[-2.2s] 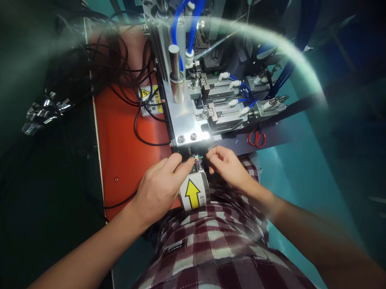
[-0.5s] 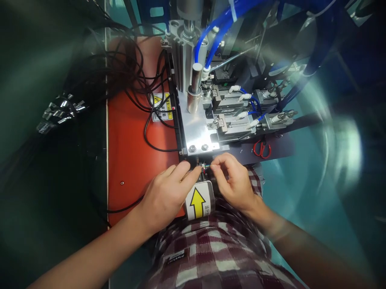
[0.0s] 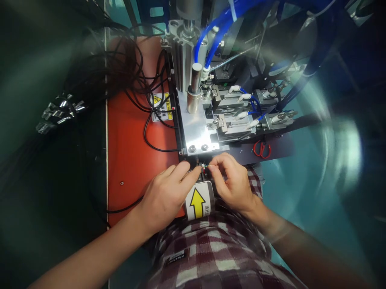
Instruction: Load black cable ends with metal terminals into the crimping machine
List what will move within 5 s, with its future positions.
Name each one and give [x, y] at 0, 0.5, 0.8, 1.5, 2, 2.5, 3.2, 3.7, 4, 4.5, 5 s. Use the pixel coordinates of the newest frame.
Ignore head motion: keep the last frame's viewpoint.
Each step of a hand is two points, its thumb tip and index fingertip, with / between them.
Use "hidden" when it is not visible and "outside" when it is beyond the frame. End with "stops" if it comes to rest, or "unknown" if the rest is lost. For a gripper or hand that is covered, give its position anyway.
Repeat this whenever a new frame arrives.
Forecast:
right hand: [213, 166]/[212, 170] [211, 164]/[211, 168] [212, 163]/[211, 165] [210, 163]/[210, 169] [209, 162]/[209, 168] [209, 163]/[212, 171] [206, 165]/[208, 169] [210, 165]/[210, 170] [209, 161]/[210, 170] [206, 167]/[205, 172] [205, 169]/[208, 177]

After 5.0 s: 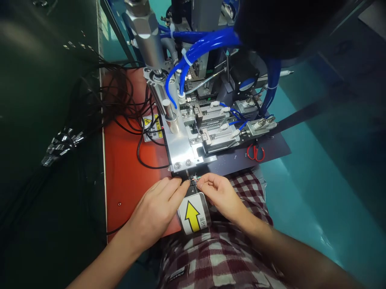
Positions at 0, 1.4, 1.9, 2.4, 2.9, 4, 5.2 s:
left hand: [181, 193]/[189, 183] [179, 194]/[189, 183] [178, 196]/[189, 184] [181, 194]/[190, 182] [179, 195]/[192, 183] [179, 196]/[191, 182] [163, 221]/[161, 196]
right hand: [196, 182]/[201, 189] [199, 176]/[198, 180] [196, 175]/[201, 183] [199, 172]/[202, 182] [196, 173]/[201, 182] [196, 174]/[201, 181] [196, 178]/[202, 183]

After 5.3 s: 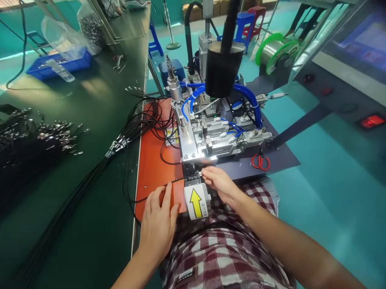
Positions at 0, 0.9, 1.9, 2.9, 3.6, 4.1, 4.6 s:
black cable with metal terminal: [141, 201] [144, 188] stops
black cable with metal terminal: hidden [129, 201] [131, 211] [107, 207] [130, 203] [128, 206] [130, 200]
left hand: [172, 203]/[170, 184] [168, 187]/[169, 172] [142, 264]/[147, 258] [155, 229]/[164, 230] [197, 209]/[202, 219] [192, 205]/[196, 214] [195, 200]/[200, 198]
right hand: [199, 169]/[205, 176] [231, 184]/[228, 191] [219, 216]/[228, 229] [194, 226]/[191, 217] [204, 203]/[205, 206] [196, 197]/[200, 202] [199, 192]/[200, 199]

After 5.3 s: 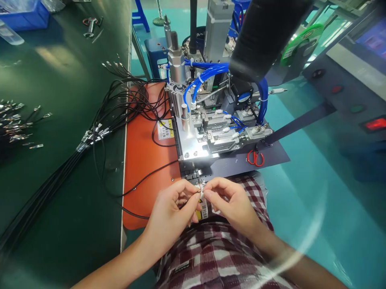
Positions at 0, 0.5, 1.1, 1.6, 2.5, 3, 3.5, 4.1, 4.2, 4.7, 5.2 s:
black cable with metal terminal: [122, 207] [122, 206] [123, 204] [123, 205] [127, 191] stops
left hand: [205, 195]/[200, 198] [202, 189]/[198, 193] [204, 191]/[202, 193] [202, 190]/[201, 195] stops
right hand: [203, 191]/[205, 196] [205, 184]/[205, 188] [209, 182]/[202, 182] [207, 190]/[206, 195] [207, 189]/[207, 195] [202, 195]/[204, 204] [209, 186]/[205, 184] [208, 190]/[205, 189] [207, 189]/[205, 187] [204, 193]/[204, 194] [201, 190]/[203, 194]

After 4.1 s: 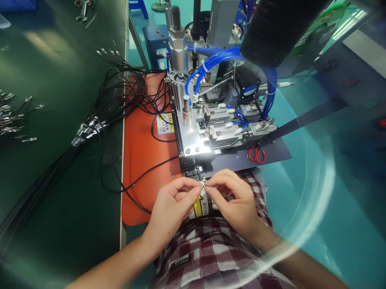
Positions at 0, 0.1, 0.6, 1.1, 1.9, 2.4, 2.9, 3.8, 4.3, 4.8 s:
black cable with metal terminal: [124, 189] [124, 189] [124, 189] [126, 188] [128, 184] [125, 193] [127, 188] [130, 177] [129, 168] [132, 165]
left hand: [203, 186]/[202, 190] [203, 186]/[202, 191] [204, 187]/[201, 190] [201, 186]/[200, 190] [203, 186]/[199, 192] [205, 189]/[204, 194] [205, 190]/[199, 202] [209, 194]/[205, 199] [193, 173]/[198, 173] [190, 174]/[198, 169]
right hand: [209, 188]/[207, 187] [209, 186]/[207, 185] [205, 190]/[205, 191] [202, 188]/[204, 191] [206, 187]/[206, 194] [210, 193]/[209, 200] [209, 188]/[209, 197] [205, 191]/[211, 200] [206, 165]/[211, 173] [204, 165]/[207, 172]

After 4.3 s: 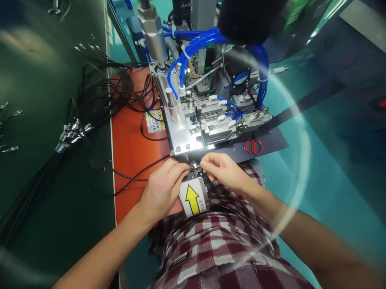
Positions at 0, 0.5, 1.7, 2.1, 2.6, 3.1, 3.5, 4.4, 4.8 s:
black cable with metal terminal: [116, 173] [120, 169] [123, 170] stops

